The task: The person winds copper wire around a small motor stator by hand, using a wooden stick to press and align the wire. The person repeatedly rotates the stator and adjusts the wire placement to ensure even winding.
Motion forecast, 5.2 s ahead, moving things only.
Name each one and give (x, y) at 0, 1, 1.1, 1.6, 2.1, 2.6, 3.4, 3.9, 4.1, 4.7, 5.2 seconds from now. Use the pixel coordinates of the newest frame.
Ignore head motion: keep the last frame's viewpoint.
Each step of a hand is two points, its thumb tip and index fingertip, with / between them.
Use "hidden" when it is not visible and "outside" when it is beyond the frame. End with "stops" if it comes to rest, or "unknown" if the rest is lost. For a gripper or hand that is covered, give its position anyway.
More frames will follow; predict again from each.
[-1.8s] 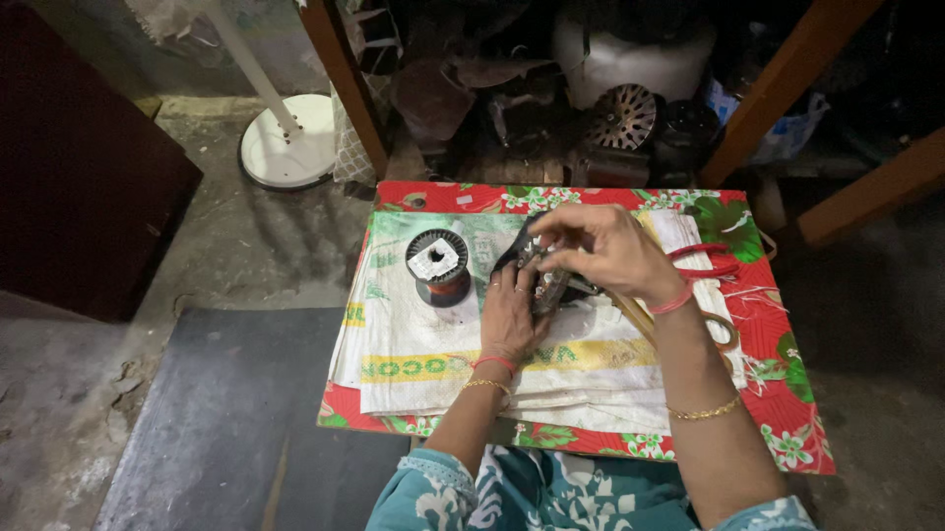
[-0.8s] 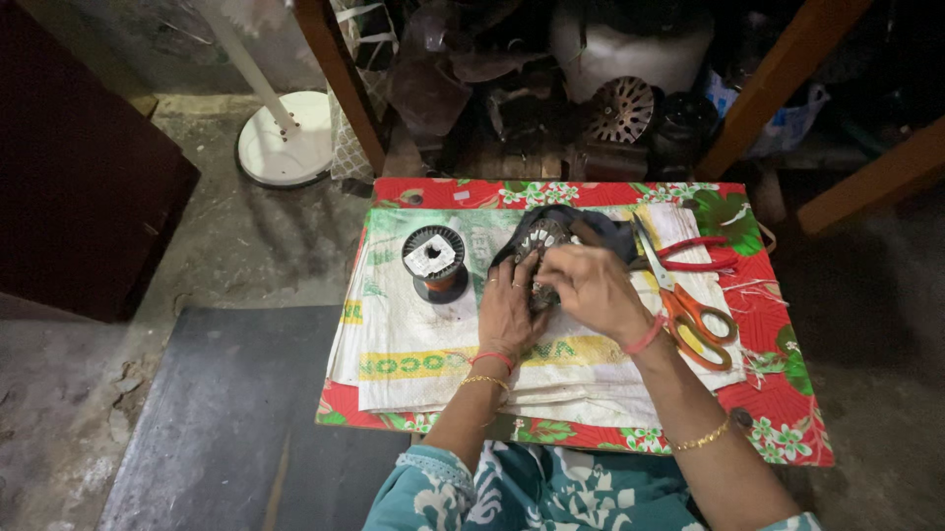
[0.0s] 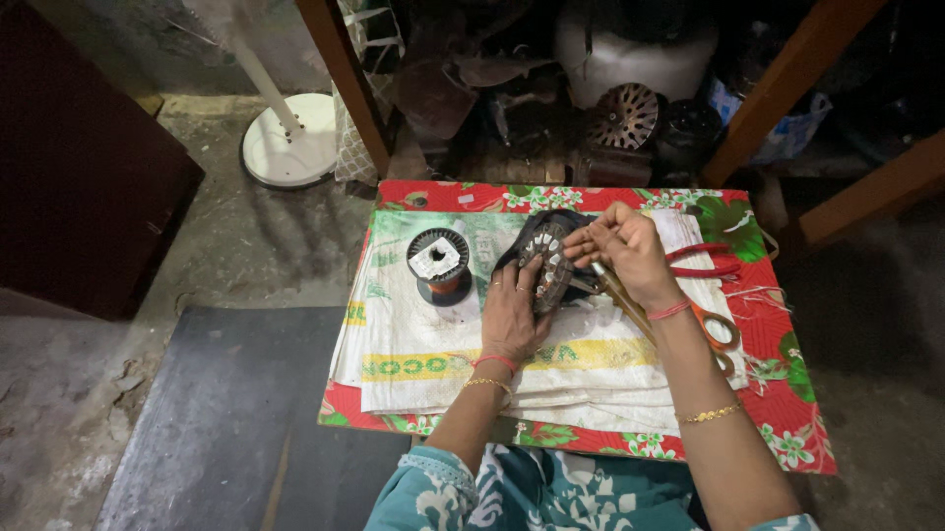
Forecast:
left hand: (551, 307)/(535, 254) (545, 315)/(537, 255) (546, 318)/(536, 257) (563, 320)/(535, 264) (564, 322)/(537, 265) (564, 320)/(535, 264) (556, 313)/(535, 254) stops
right hand: (595, 224)/(597, 232) (577, 220)/(581, 228) (564, 224)/(569, 229) (574, 235)/(579, 243) (585, 237)/(586, 242) (606, 264)/(607, 267) (578, 324)/(560, 300) (568, 309)/(560, 276) (564, 307)/(555, 288) (577, 288)/(578, 284) (593, 227)/(596, 230)

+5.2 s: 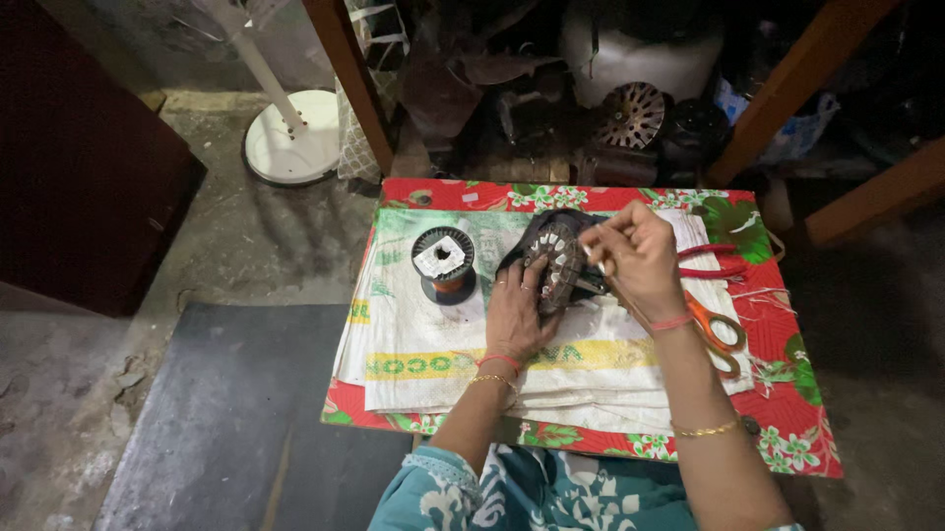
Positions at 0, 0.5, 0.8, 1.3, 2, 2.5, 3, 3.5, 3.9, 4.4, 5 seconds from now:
right hand: (600, 226)/(603, 230) (597, 226)/(598, 229) (611, 230)/(611, 234) (612, 234)/(614, 239) (572, 225)/(577, 230) (559, 209)/(566, 212) (612, 231)/(617, 234) (627, 319)/(627, 316) (625, 276)/(620, 235) (583, 291)/(584, 279) (568, 283)/(572, 281)

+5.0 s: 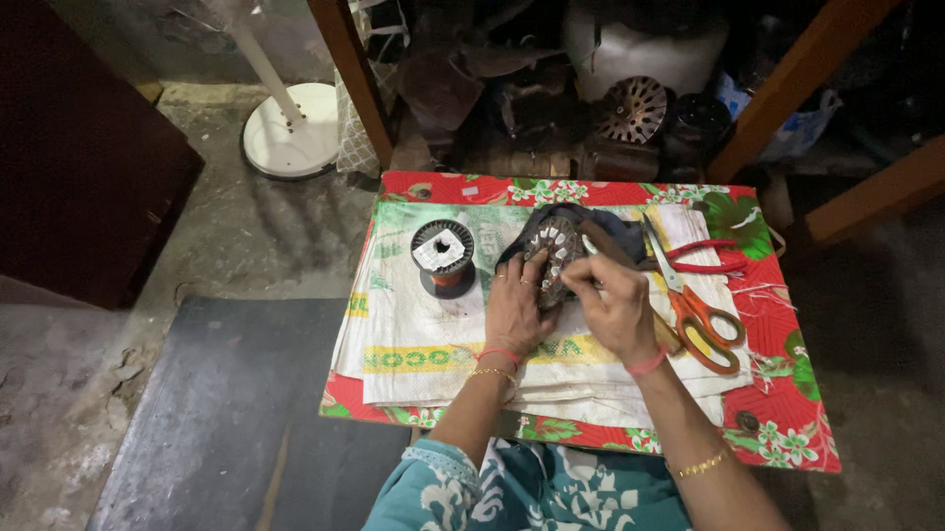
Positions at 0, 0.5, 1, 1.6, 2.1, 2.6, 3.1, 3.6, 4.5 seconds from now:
right hand: (568, 278)/(573, 276) (607, 226)/(612, 225) (623, 220)/(629, 221) (598, 323)/(589, 297) (575, 298)/(584, 270) (584, 283)/(588, 284) (582, 273)/(591, 275) (568, 242)/(576, 245) (610, 218)/(621, 222)

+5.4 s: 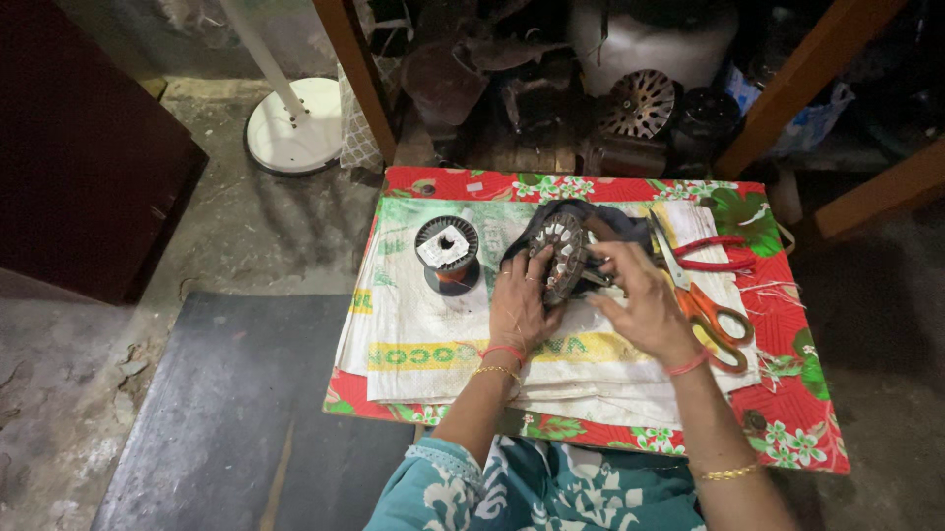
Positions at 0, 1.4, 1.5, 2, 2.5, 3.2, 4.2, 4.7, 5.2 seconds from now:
right hand: (590, 298)/(595, 249) (605, 208)/(608, 216) (605, 207)/(610, 213) (627, 246)/(630, 252) (606, 325)/(593, 279) (589, 288)/(589, 277) (574, 266)/(580, 266) (621, 221)/(625, 225) (599, 291)/(595, 292)

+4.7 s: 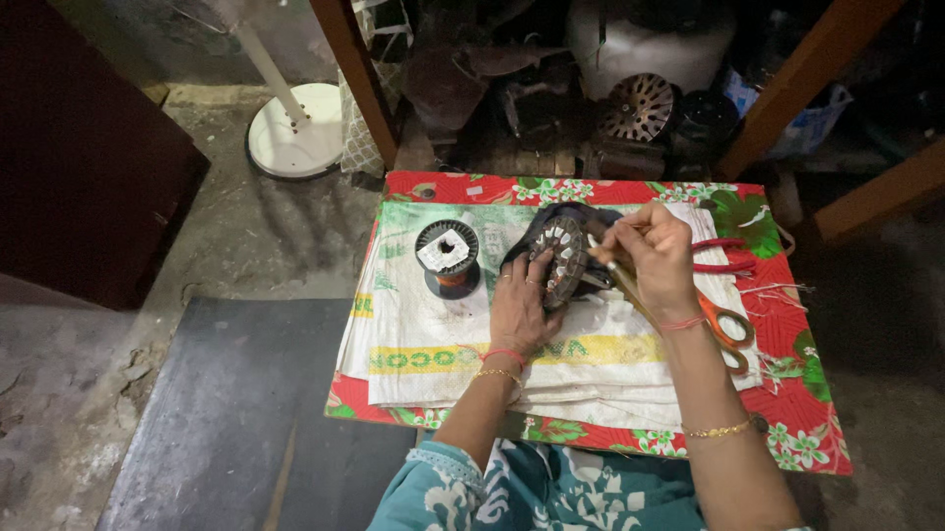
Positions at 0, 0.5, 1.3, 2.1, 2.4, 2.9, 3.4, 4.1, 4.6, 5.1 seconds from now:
right hand: (620, 224)/(624, 228) (598, 294)/(595, 295) (572, 295)/(570, 256) (597, 224)/(600, 231) (586, 219)/(588, 227) (581, 216)/(583, 225) (617, 234)/(621, 241) (586, 315)/(595, 242) (567, 286)/(580, 261) (589, 261)/(592, 262)

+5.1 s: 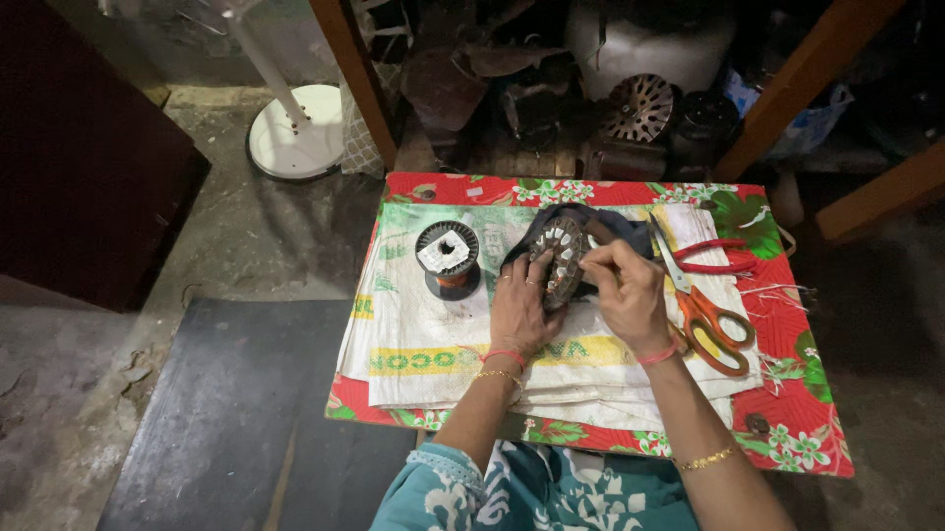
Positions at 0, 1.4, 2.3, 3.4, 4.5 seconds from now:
right hand: (588, 261)/(591, 262) (561, 291)/(568, 301) (575, 263)/(575, 252) (606, 222)/(607, 232) (649, 197)/(649, 207)

